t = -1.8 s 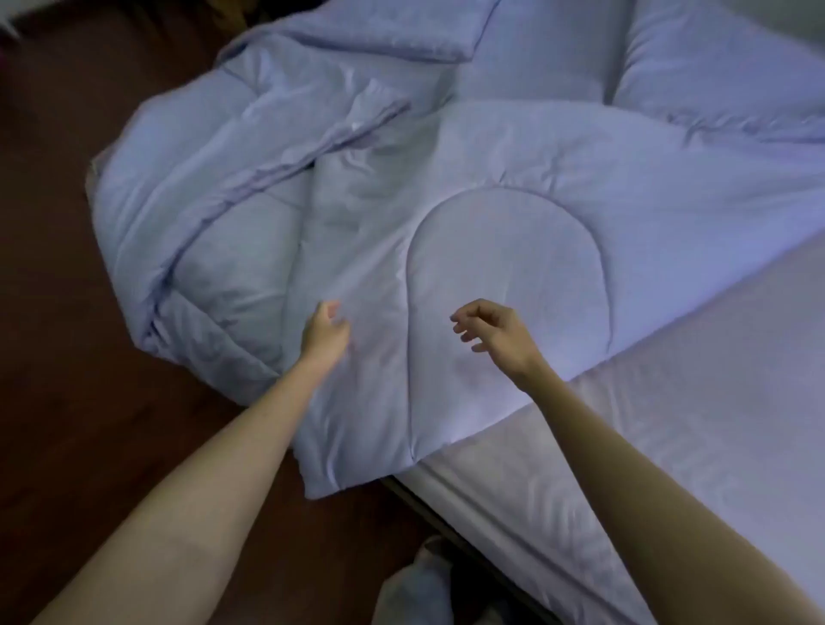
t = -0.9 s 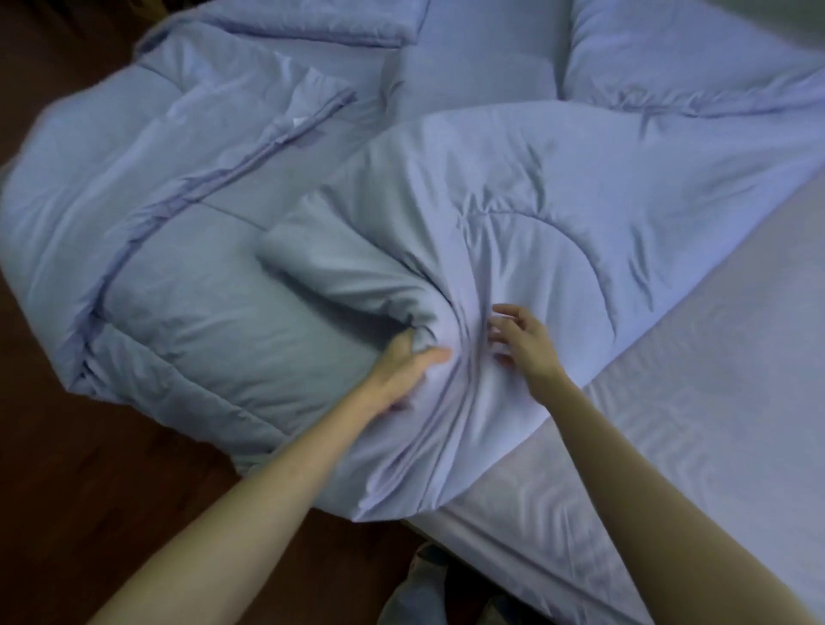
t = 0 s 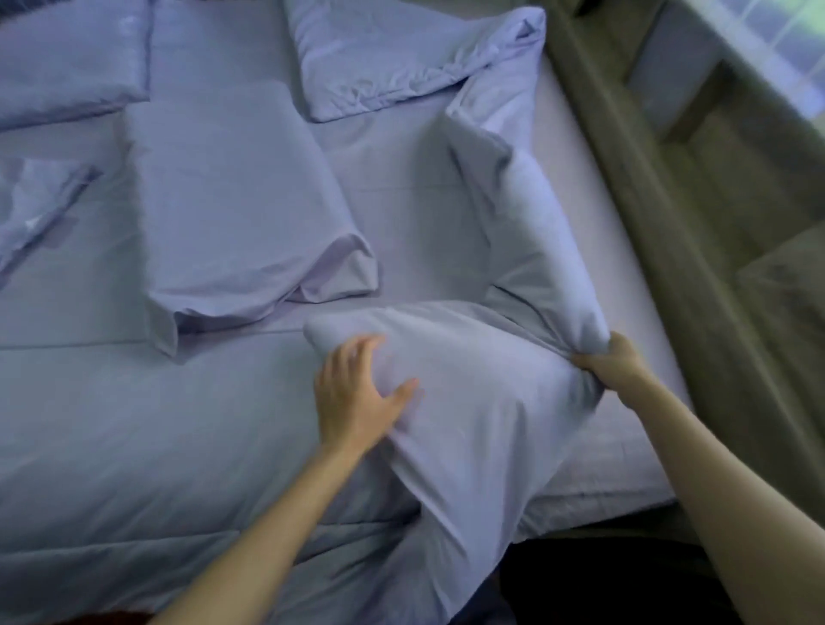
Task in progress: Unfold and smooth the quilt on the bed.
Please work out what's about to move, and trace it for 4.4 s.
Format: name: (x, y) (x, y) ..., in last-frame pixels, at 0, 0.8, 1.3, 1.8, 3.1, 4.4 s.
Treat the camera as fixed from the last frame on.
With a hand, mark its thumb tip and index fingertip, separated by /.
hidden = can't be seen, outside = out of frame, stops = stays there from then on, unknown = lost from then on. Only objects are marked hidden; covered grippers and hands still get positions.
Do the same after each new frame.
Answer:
lavender quilt: (361, 335) (451, 299) (501, 280) (496, 295) (220, 264) (220, 264)

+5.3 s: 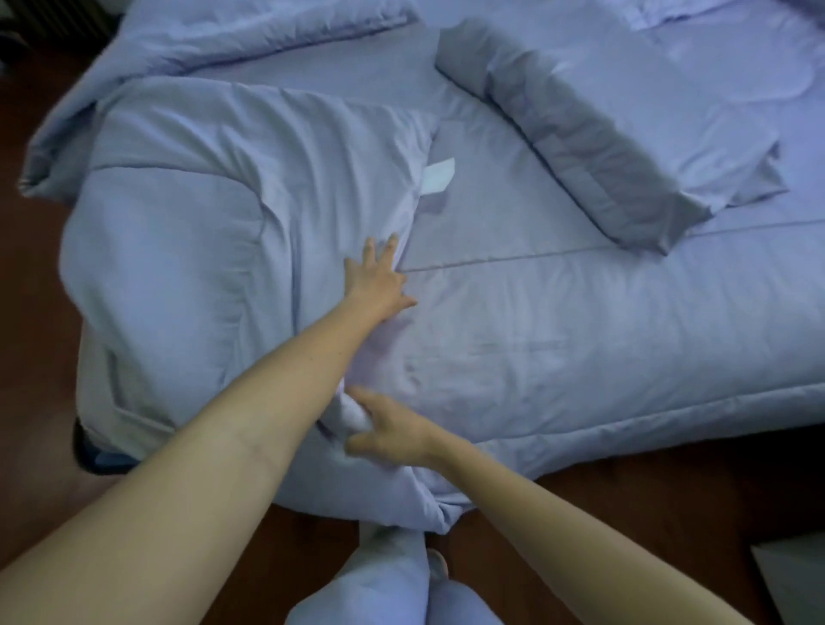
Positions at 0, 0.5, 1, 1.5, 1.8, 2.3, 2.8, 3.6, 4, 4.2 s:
lavender quilt: (477, 245) (445, 291) (332, 270) (236, 270) (300, 81) stops
left hand: (395, 286)/(396, 268) (54, 366)/(33, 332) outside outside outside/(15, 474) outside unknown
right hand: (348, 455)/(331, 411) (283, 558)/(276, 504) (210, 526)/(219, 482) (169, 472)/(186, 418) (131, 448)/(149, 400) outside outside outside outside outside

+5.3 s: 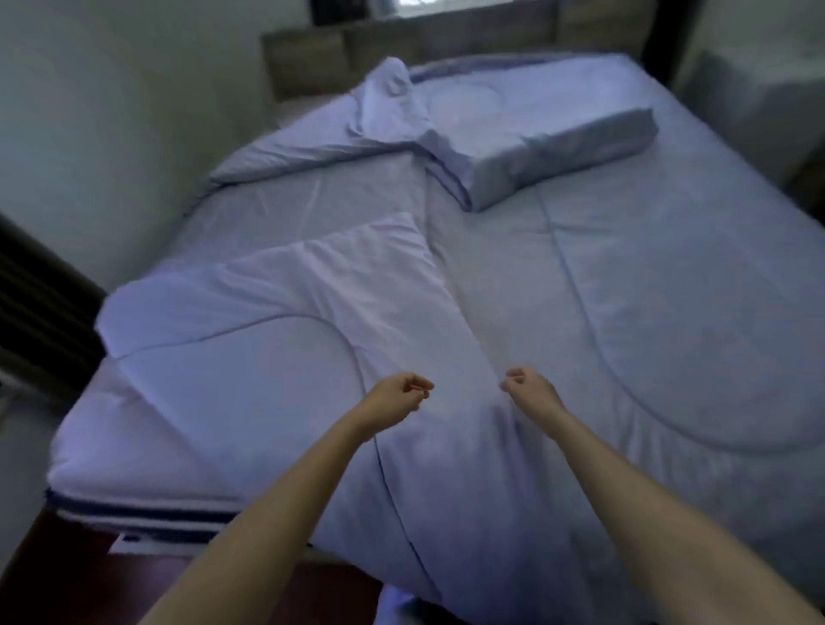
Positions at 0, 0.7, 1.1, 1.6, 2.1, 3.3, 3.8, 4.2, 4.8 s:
lavender quilt: (477, 283) (459, 321) (400, 366) (312, 448) (172, 522) (335, 256) stops
left hand: (418, 394)/(430, 389) (442, 387)/(450, 344) (276, 393)/(278, 363) outside outside outside outside outside outside
right hand: (500, 385)/(503, 378) (410, 529)/(398, 515) outside outside outside outside outside outside outside

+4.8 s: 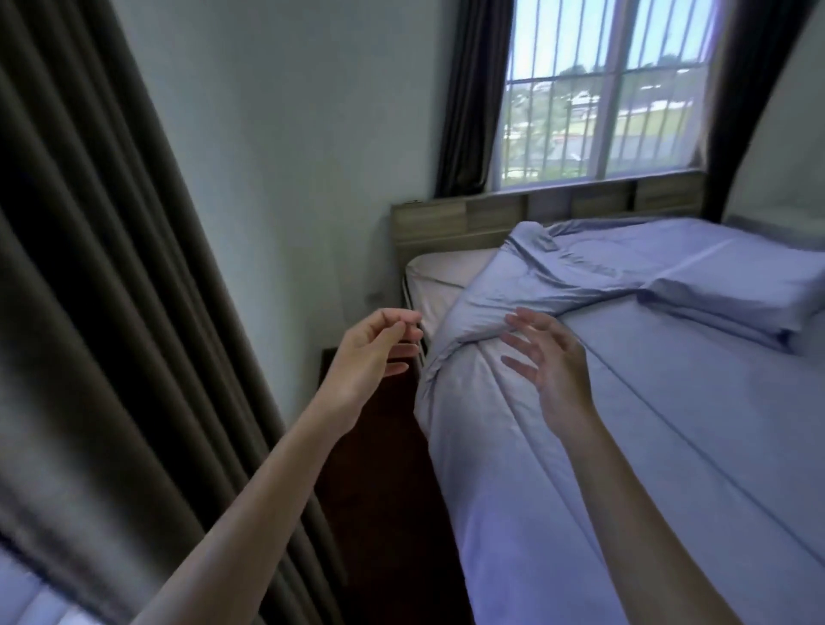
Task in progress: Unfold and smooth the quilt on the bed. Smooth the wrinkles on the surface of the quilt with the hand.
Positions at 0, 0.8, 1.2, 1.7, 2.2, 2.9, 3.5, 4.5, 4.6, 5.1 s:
lavender quilt: (657, 387) (657, 387) (657, 387) (657, 387) (581, 315) (516, 284) (484, 254) (486, 266) (486, 266) (483, 273)
left hand: (404, 322)/(423, 318) (397, 214)/(407, 210) (447, 218)/(453, 216) (498, 281)/(504, 285) (505, 309)/(527, 300) (441, 251)/(449, 244) (380, 273)/(382, 271) (447, 254)/(450, 254) (443, 256)/(444, 262) (439, 263)/(448, 261)
right hand: (525, 327)/(515, 311) (473, 227)/(467, 218) (504, 237)/(501, 231) (501, 318)/(509, 328) (445, 299)/(461, 305) (408, 310)/(427, 309) (405, 303)/(417, 304) (439, 275)/(453, 276) (438, 277)/(452, 277) (446, 272)/(459, 271)

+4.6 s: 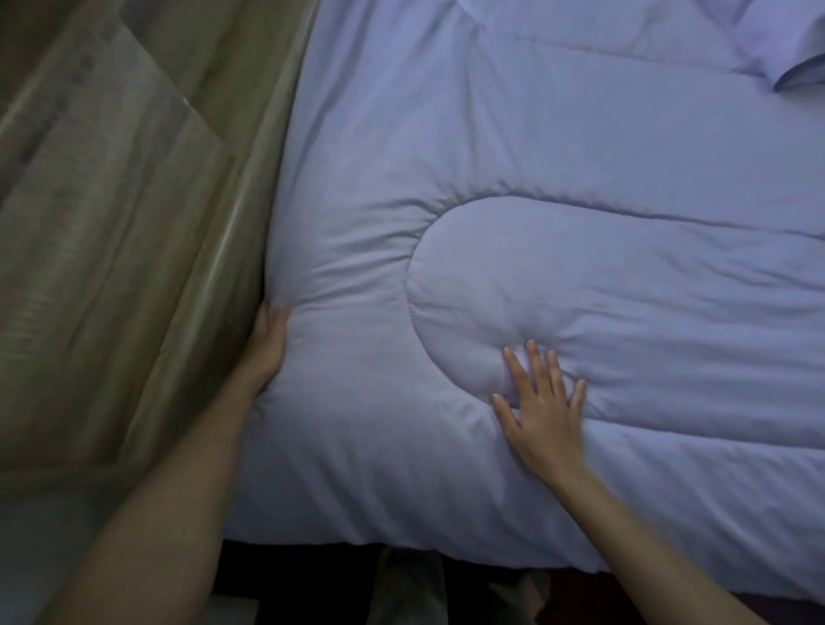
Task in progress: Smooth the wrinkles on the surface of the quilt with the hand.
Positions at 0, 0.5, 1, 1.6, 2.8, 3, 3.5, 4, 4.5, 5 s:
lavender quilt: (554, 245) (544, 267) (540, 269) (593, 280) (705, 289) (682, 268) (734, 271) (597, 263) (642, 253) (777, 290)
left hand: (288, 303)/(272, 301) (422, 361)/(409, 321) (332, 391)/(293, 369) (512, 331)/(494, 300) (666, 414)/(627, 370) (742, 437)/(716, 386) (466, 336)/(403, 330) (652, 312)/(639, 274) (445, 253)/(395, 241) outside
right hand: (496, 398)/(508, 353) (471, 358)/(478, 319) (714, 369)/(754, 366) (635, 314)/(653, 285) outside outside (617, 356)/(607, 320) outside (612, 270)/(608, 242) outside

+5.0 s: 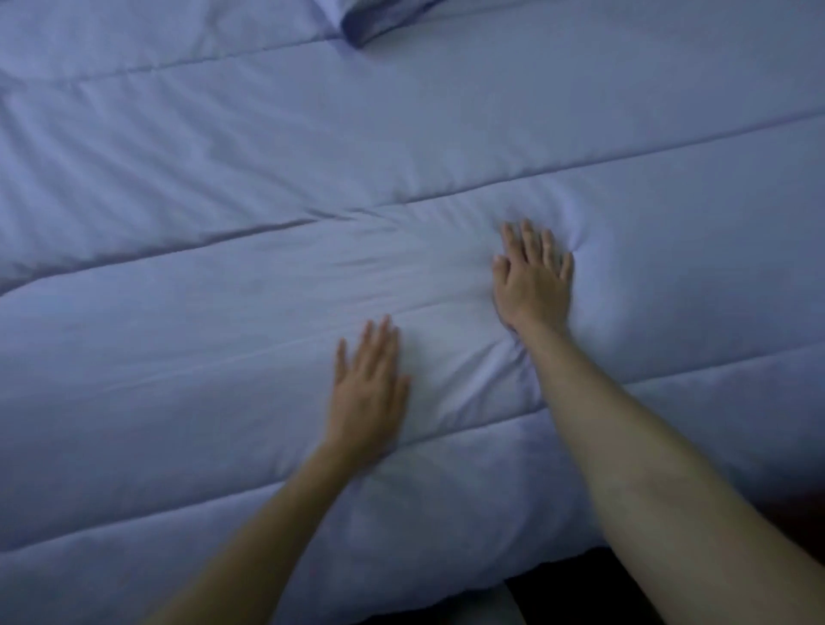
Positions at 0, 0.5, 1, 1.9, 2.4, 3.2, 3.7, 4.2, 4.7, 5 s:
lavender quilt: (412, 258) (567, 237) (575, 258) (685, 185) (749, 190) outside outside outside stops
left hand: (401, 374)/(390, 333) (492, 328)/(469, 290) (466, 325)/(441, 287) (690, 269)/(668, 236) (624, 195)/(582, 178) outside (805, 397)/(763, 353) outside outside outside
right hand: (500, 259)/(509, 229) (753, 318)/(781, 303) (688, 404)/(690, 361) (807, 256)/(812, 224) outside outside outside outside outside outside

